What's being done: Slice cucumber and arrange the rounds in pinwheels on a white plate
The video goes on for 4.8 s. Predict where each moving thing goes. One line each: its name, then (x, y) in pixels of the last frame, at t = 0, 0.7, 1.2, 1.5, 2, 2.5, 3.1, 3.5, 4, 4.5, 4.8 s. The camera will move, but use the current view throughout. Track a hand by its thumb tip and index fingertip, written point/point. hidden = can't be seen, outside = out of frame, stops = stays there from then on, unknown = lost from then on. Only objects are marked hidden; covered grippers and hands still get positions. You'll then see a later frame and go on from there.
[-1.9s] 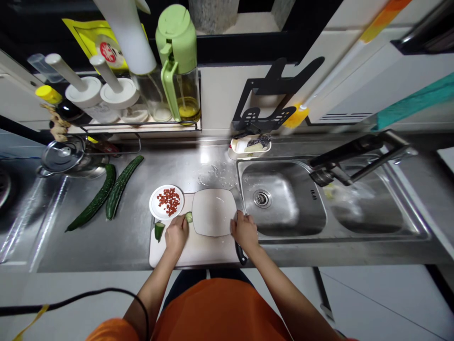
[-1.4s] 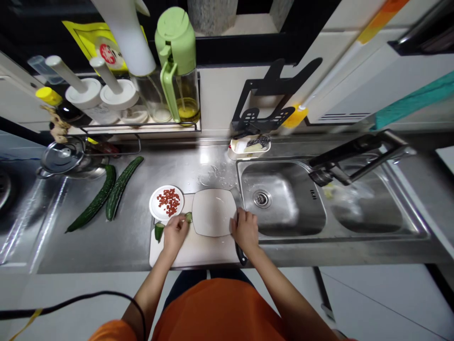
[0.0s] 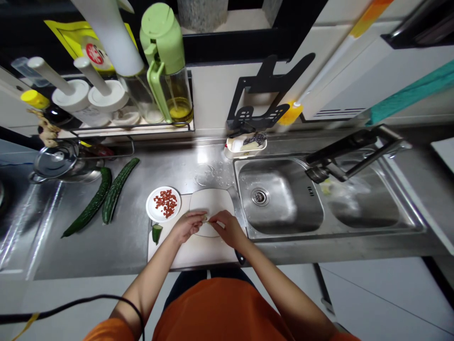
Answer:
thin cucumber slice: (206, 219) (212, 199) stops
left hand: (206, 218)/(206, 213) (206, 196)/(210, 196) (207, 192)/(210, 191) (207, 192)/(209, 192) (205, 207)/(210, 197) (204, 208)/(210, 197) (204, 207)/(210, 197) (183, 218)/(183, 216) (183, 222)/(183, 217) (185, 223)/(184, 222) (184, 223)/(184, 222)
right hand: (212, 222)/(209, 223) (217, 205)/(214, 204) (216, 200)/(214, 201) (216, 201)/(214, 203) (217, 212)/(212, 203) (218, 213)/(212, 203) (218, 213)/(213, 203) (218, 218)/(213, 209) (217, 226)/(212, 218) (217, 229)/(211, 222) (217, 231)/(212, 223)

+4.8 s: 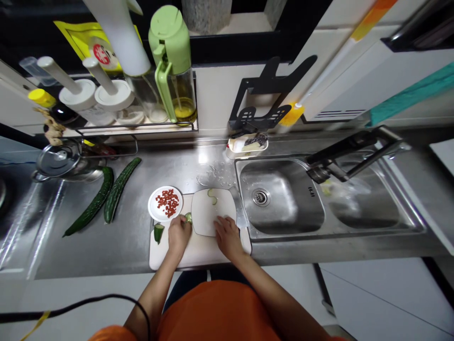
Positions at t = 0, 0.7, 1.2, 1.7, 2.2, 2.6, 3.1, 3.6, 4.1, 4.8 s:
thin cucumber slice: (187, 218) (186, 220) (201, 223) (207, 224) (210, 214) (211, 203) (211, 197) stops
left hand: (186, 223)/(186, 221) (187, 222)/(187, 221) (199, 224)/(199, 223) (205, 219)/(208, 219) (206, 214)/(204, 211) (205, 203)/(205, 202) (207, 198)/(207, 198) stops
right hand: (219, 230)/(214, 223) (216, 228)/(210, 221) (206, 222)/(203, 222) (211, 225)/(208, 224) (219, 215)/(216, 213) (221, 199)/(217, 200) (218, 193)/(215, 194) (218, 195)/(216, 195) stops

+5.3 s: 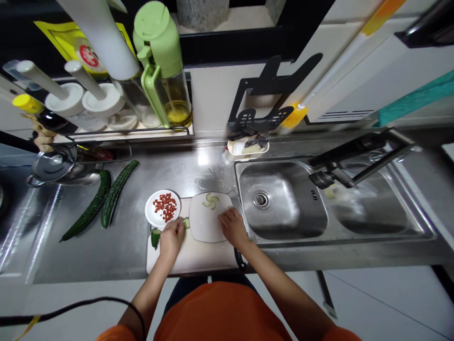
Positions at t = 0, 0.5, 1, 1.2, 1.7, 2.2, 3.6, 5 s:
thin cucumber slice: hidden (185, 223) (186, 223) (184, 224) (202, 230) (208, 234) (227, 216) (227, 215)
left hand: (182, 225)/(183, 221) (184, 227)/(185, 218) (184, 227)/(184, 227) (185, 228)/(184, 228) (202, 232)/(200, 231) (206, 222)/(211, 227) (220, 219)/(222, 217) (219, 218)/(221, 217)
right hand: (222, 220)/(218, 220) (221, 229)/(216, 228) (220, 231)/(215, 231) (216, 231)/(210, 230) (208, 230)/(205, 230) (212, 235)/(210, 235) (235, 213)/(232, 214) (233, 224)/(231, 213)

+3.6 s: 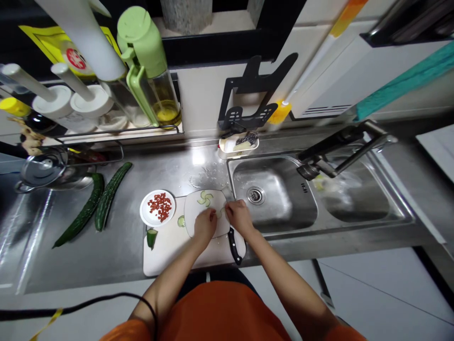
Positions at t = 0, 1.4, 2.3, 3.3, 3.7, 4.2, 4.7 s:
thin cucumber slice: hidden hidden hidden (181, 221) (181, 221) (179, 223) (194, 227)
left hand: (214, 215)/(217, 213) (214, 214)/(215, 214) (212, 215)/(215, 214) (178, 227)/(178, 226) (177, 225)/(179, 226) (179, 226)/(178, 225) (192, 229)/(190, 229)
right hand: (228, 209)/(226, 210) (227, 219)/(225, 209) (227, 220)/(224, 210) (216, 233)/(212, 224) (214, 234)/(210, 226) (206, 232)/(202, 228) (199, 227)/(196, 226)

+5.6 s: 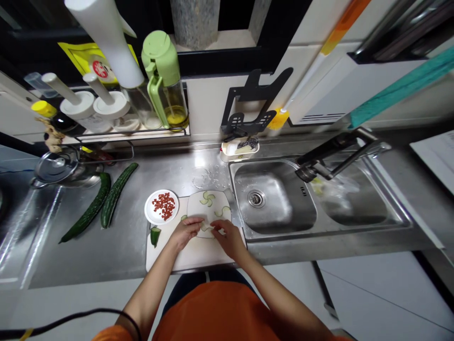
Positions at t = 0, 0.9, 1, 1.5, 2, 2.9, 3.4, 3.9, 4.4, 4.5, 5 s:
thin cucumber slice: (206, 225) (222, 212) stops
left hand: (202, 224)/(203, 220) (218, 208)/(221, 207) (218, 207)/(222, 207) (220, 206)/(223, 206) (220, 205)/(221, 205) (201, 211)/(203, 208) (181, 225)/(180, 220) stops
right hand: (214, 230)/(211, 228) (229, 216)/(225, 216) (229, 216)/(225, 215) (228, 215)/(226, 216) (227, 214)/(225, 216) (226, 218)/(225, 218) (211, 233)/(210, 233) (210, 236)/(209, 235) (210, 235)/(208, 236) (209, 235)/(207, 236) (203, 227)/(200, 227)

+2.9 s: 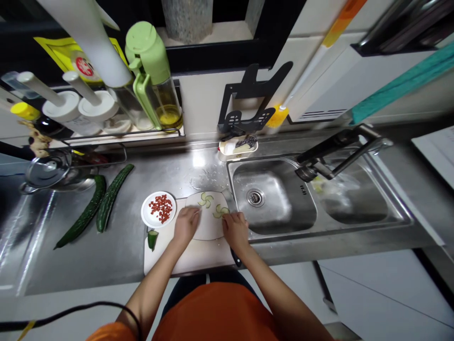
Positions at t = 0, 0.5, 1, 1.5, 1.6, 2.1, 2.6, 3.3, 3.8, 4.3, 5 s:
thin cucumber slice: hidden (181, 222) (182, 223) (181, 222) (181, 222) (181, 223) (181, 222) (182, 226) (192, 231) (198, 231) (205, 225)
left hand: (198, 213)/(200, 210) (179, 228)/(177, 222) (179, 226)/(180, 226) (178, 225)/(180, 226) (178, 226)/(179, 226) (179, 226)/(178, 225) (176, 227)/(176, 223) (182, 232)/(181, 231) (188, 231)/(189, 231) (195, 227)/(196, 226) (200, 224)/(201, 221)
right hand: (224, 220)/(223, 220) (209, 235)/(208, 235) (208, 238)/(207, 238) (208, 238)/(206, 238) (207, 238)/(206, 238) (201, 230)/(198, 230) (201, 231)/(198, 231) (198, 232)/(194, 228) (197, 231)/(196, 232) (202, 232)/(200, 234) (213, 230)/(209, 231)

